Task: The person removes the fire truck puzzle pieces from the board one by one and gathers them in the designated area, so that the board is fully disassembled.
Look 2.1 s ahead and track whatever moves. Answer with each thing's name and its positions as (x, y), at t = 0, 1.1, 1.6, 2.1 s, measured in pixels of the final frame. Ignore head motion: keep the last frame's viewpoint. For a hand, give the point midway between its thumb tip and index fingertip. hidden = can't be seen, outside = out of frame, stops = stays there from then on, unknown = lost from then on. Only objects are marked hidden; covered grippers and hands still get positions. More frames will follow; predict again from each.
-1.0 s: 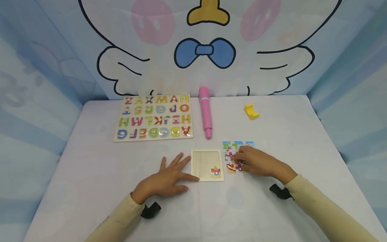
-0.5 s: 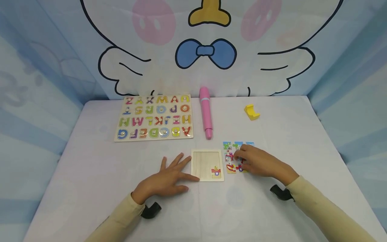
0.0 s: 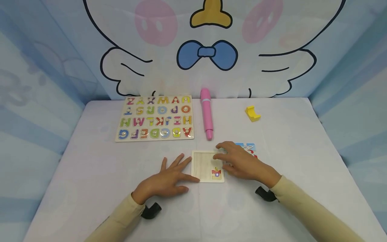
fire truck puzzle piece with red body and wheel: (216, 173) (216, 173) (257, 166) (255, 170)
right hand: (220, 162) (219, 173) (254, 168) (252, 170)

